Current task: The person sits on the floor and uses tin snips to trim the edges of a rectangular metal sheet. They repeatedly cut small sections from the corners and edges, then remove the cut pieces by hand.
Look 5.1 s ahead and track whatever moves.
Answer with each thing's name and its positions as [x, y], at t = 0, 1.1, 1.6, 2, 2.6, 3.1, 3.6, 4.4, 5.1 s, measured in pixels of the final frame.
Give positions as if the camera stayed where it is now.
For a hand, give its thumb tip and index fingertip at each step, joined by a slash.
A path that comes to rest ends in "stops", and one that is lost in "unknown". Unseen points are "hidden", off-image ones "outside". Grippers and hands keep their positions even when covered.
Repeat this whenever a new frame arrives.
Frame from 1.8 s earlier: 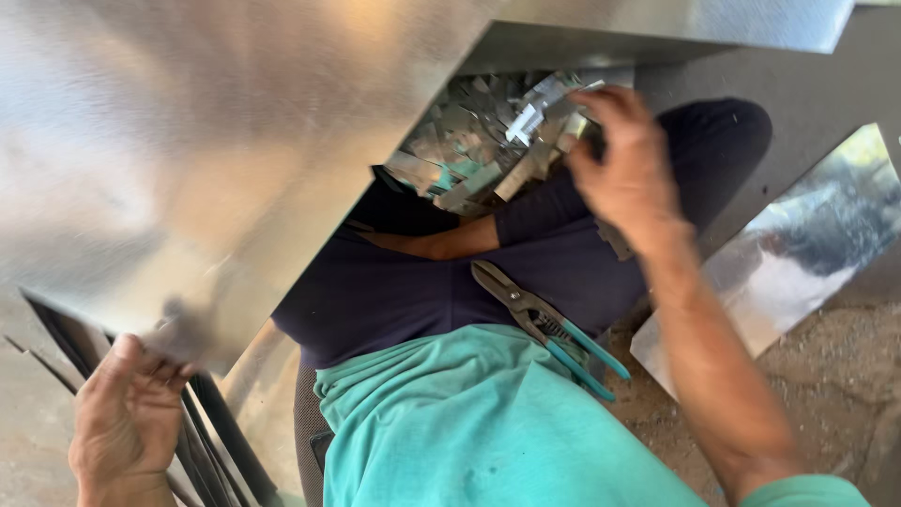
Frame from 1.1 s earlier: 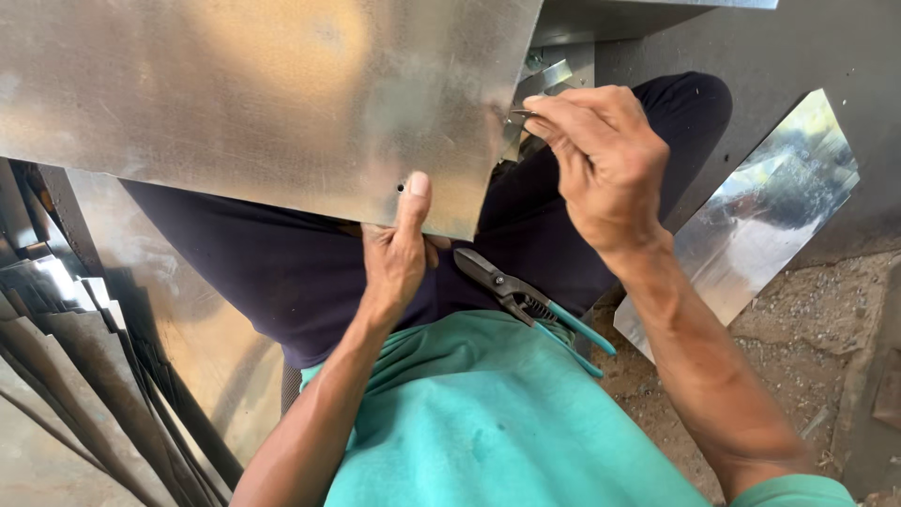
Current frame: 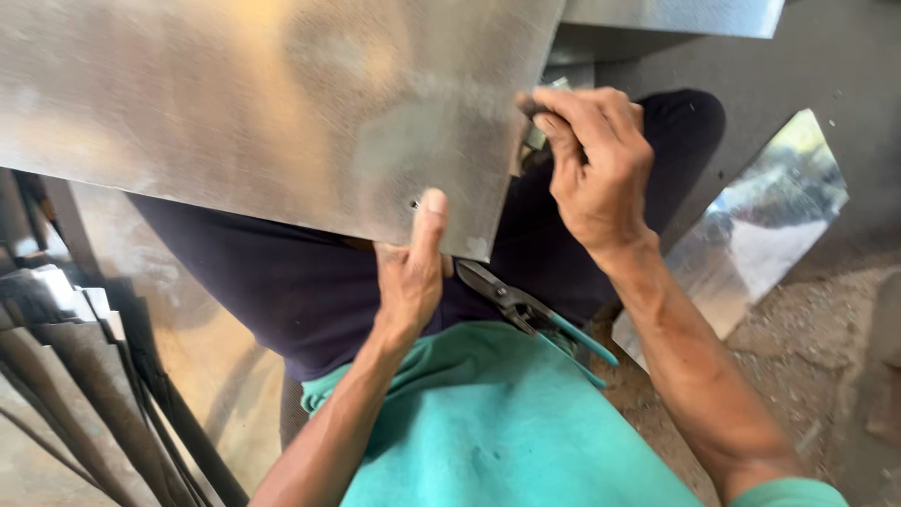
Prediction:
large galvanized metal sheet: [275, 99] [433, 102] [440, 114] [419, 125] [428, 138] [319, 168] [287, 155] [316, 145] [285, 137]
teal-handled tin snips: [528, 313] [541, 329] [634, 368] [583, 282] [577, 271] [588, 328] [434, 291] [448, 285] [438, 254]
small dark notched marking gauge: [529, 104] [584, 291] stops
small rectangular metal strip: hidden hidden hidden hidden hidden hidden hidden [361, 307] [266, 293]
left hand: [433, 200]/[442, 204] [471, 190]/[466, 183] [541, 176]/[540, 170] [541, 181]/[543, 180] [541, 187]/[546, 184] [258, 220]/[264, 237] [308, 292]/[318, 293] [343, 305]/[349, 309] [289, 301]/[252, 286]
right hand: [552, 130]/[552, 116] [611, 382]/[616, 357] [603, 352]/[590, 343] [585, 364]/[550, 320] [569, 331]/[555, 318] [593, 375]/[581, 371] [491, 358]/[447, 318] [488, 328]/[481, 321] [495, 297]/[494, 296]

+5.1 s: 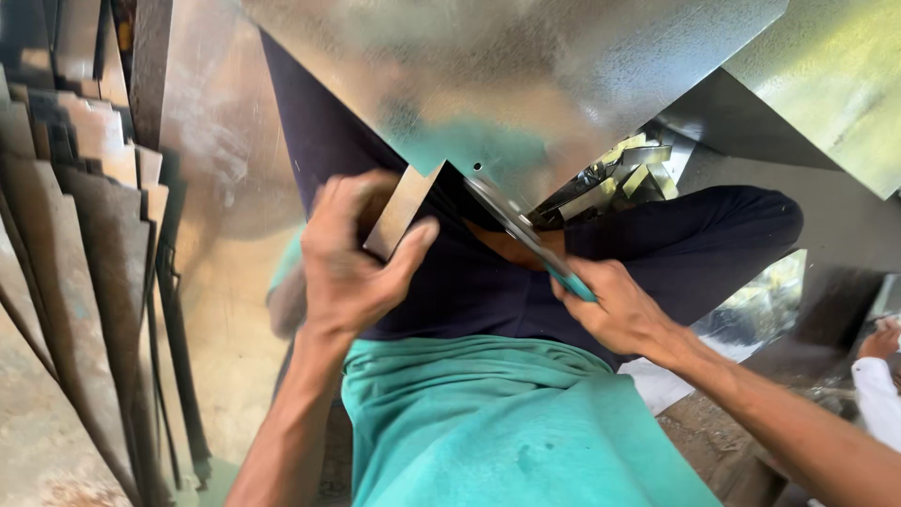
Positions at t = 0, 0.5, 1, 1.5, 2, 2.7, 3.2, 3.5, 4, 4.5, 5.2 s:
large galvanized metal sheet: [507, 70] [471, 18] [379, 27] [453, 15] [521, 37] [550, 39] [461, 60] [475, 66] outside outside hidden
teal-handled tin snips: [532, 242] [583, 250] [525, 180] [532, 184] [547, 278] [537, 248] [544, 260] [518, 230] [507, 262] [509, 287] [510, 321]
left hand: [418, 228]/[390, 198] [436, 160]/[409, 220] [299, 184]/[310, 155] [274, 121]/[274, 176] [619, 151]/[618, 148] [627, 151]/[626, 151] [508, 169]/[504, 174] [467, 175]/[466, 150] [451, 135]/[432, 133] [220, 15]/[297, 7] unknown
right hand: [575, 302]/[571, 301] [580, 302]/[564, 293] [539, 261]/[501, 231] [578, 251]/[567, 241] [570, 330]/[544, 285] [572, 278]/[562, 251] [590, 294]/[583, 289] [556, 290]/[539, 272] [537, 317]/[537, 316] [468, 174]/[438, 162] [714, 265]/[682, 245]

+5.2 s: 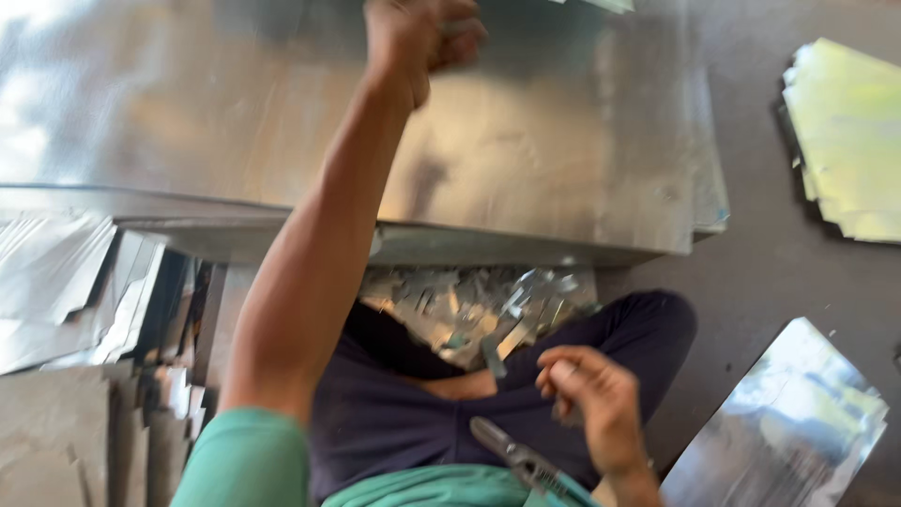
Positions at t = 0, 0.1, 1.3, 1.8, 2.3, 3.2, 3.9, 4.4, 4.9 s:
large galvanized metal sheet: [324, 120] [324, 120] [486, 210] [467, 232] [471, 273] [481, 269] [479, 279] [478, 276] [449, 304]
teal-handled tin snips: [532, 465] [532, 465] [532, 465] [532, 465] [532, 465] [532, 465] [532, 465] [532, 465] [574, 462]
small dark notched marking gauge: [574, 413] [574, 413] [574, 413] [577, 375] [613, 331] [650, 353] [606, 326] [589, 377] [589, 377]
left hand: outside [514, 100]/[532, 72] [412, 297]/[411, 291] [526, 354]/[535, 305] [510, 349]/[562, 297] [530, 316]/[571, 293] [533, 319]/[572, 291] [562, 358]/[569, 331] [476, 332]/[464, 309]
right hand: [568, 375]/[550, 367] [572, 381]/[557, 370] [707, 347]/[701, 362] [585, 369]/[589, 361] [613, 338]/[619, 330] [654, 363]/[644, 348] [596, 320]/[595, 326] [619, 391]/[628, 374] [591, 484]/[584, 460]

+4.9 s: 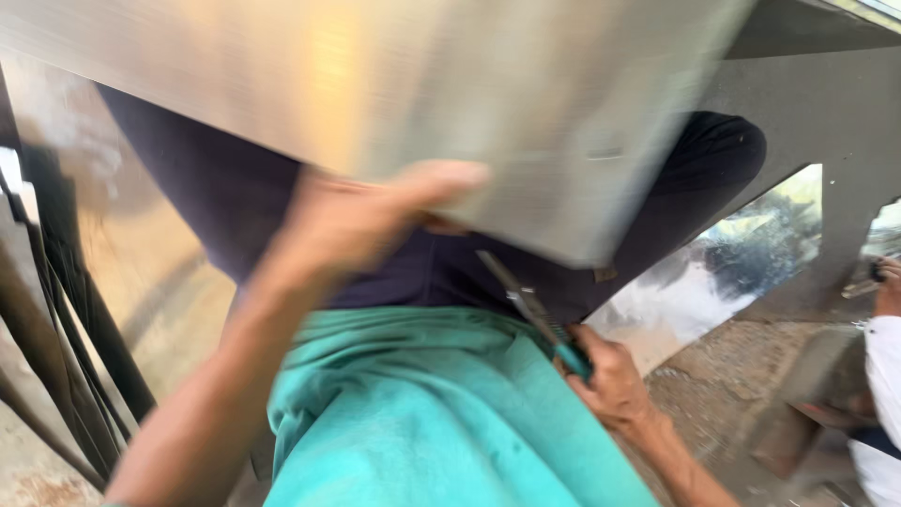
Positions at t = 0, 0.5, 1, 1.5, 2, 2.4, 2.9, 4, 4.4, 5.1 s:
large galvanized metal sheet: [408, 85] [320, 89] [280, 122] [383, 36] [420, 39] [416, 58] [428, 65] [401, 32] [435, 13] [483, 6]
teal-handled tin snips: [538, 317] [430, 232] [446, 224] [569, 196] [560, 196] [567, 198] [579, 202] [637, 252] [683, 267] [633, 193]
left hand: [463, 158]/[440, 102] [310, 222]/[308, 190] [242, 218]/[255, 209] [519, 120]/[513, 114] [542, 126]/[538, 115] [540, 163]/[535, 162] [547, 198]/[546, 199] [608, 158]/[603, 136] [558, 151]/[552, 122] [653, 121]/[638, 104]
right hand: [563, 356]/[558, 327] [505, 314]/[464, 276] [521, 291]/[513, 285] [539, 310]/[506, 260] [528, 296]/[508, 252] [525, 278]/[513, 268] [523, 265]/[523, 255] [597, 318]/[590, 315] [621, 323]/[603, 309] [560, 272]/[547, 240]

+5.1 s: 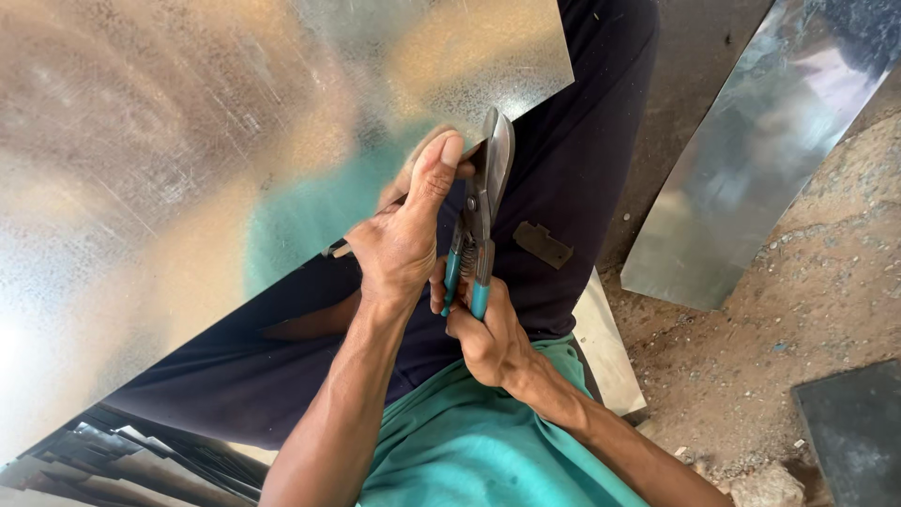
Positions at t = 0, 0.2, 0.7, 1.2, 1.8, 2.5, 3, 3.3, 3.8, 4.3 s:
large galvanized metal sheet: [225, 141] [234, 133] [156, 178] [123, 237] [96, 211] [97, 222] [125, 148] [143, 139] [152, 134] [160, 148]
teal-handled tin snips: [476, 225] [483, 216] [500, 296] [397, 279] [353, 314] [517, 279] [449, 223] [457, 216] [484, 249] [432, 203]
left hand: [451, 152]/[443, 129] [457, 158]/[452, 135] [292, 235]/[276, 203] [229, 354]/[199, 313] [250, 352]/[228, 312] [231, 305]/[244, 296] [345, 164]/[351, 149] [328, 178]/[332, 160] [144, 219]/[121, 194] [222, 200]/[251, 172]
right hand: [461, 317]/[437, 290] [462, 314]/[443, 301] [507, 352]/[482, 325] [458, 343]/[424, 291] [398, 364]/[378, 340] [533, 343]/[523, 348] [463, 304]/[442, 277] [466, 298]/[455, 291] [500, 297]/[497, 295] [481, 267]/[455, 245]

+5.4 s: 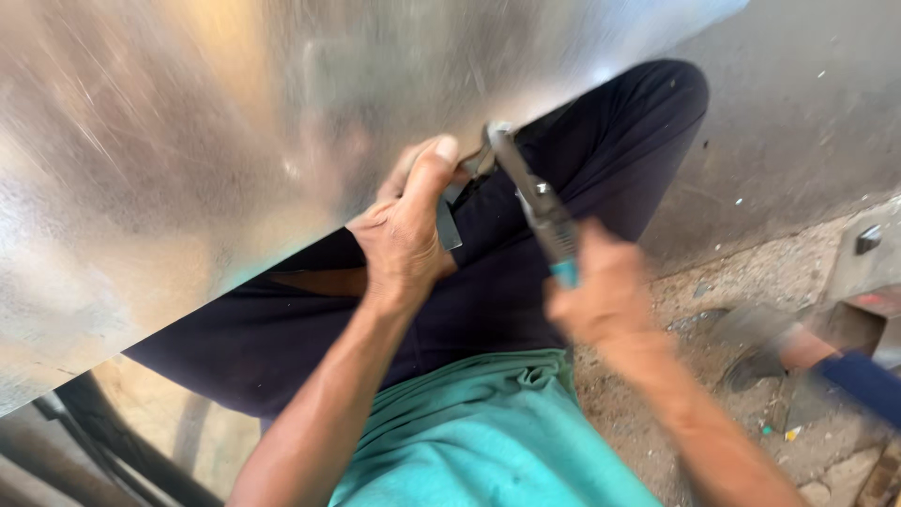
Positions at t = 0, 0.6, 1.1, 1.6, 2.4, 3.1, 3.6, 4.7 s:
large galvanized metal sheet: [268, 127] [237, 138] [190, 121] outside [12, 317] outside outside outside
teal-handled tin snips: [539, 211] [558, 295] [519, 344] [340, 403] [336, 329] [348, 316] [498, 469] [460, 477]
left hand: [455, 133]/[463, 122] [484, 174]/[466, 161] outside [78, 402]/[95, 367] [146, 364]/[164, 330] [291, 278]/[286, 241] [266, 315]/[262, 275] outside
right hand: [556, 270]/[563, 255] [549, 361]/[538, 345] [507, 388]/[495, 377] [401, 451]/[382, 407] [437, 354]/[444, 342] [368, 361]/[364, 358] [543, 496]/[533, 427] [313, 299]/[304, 239]

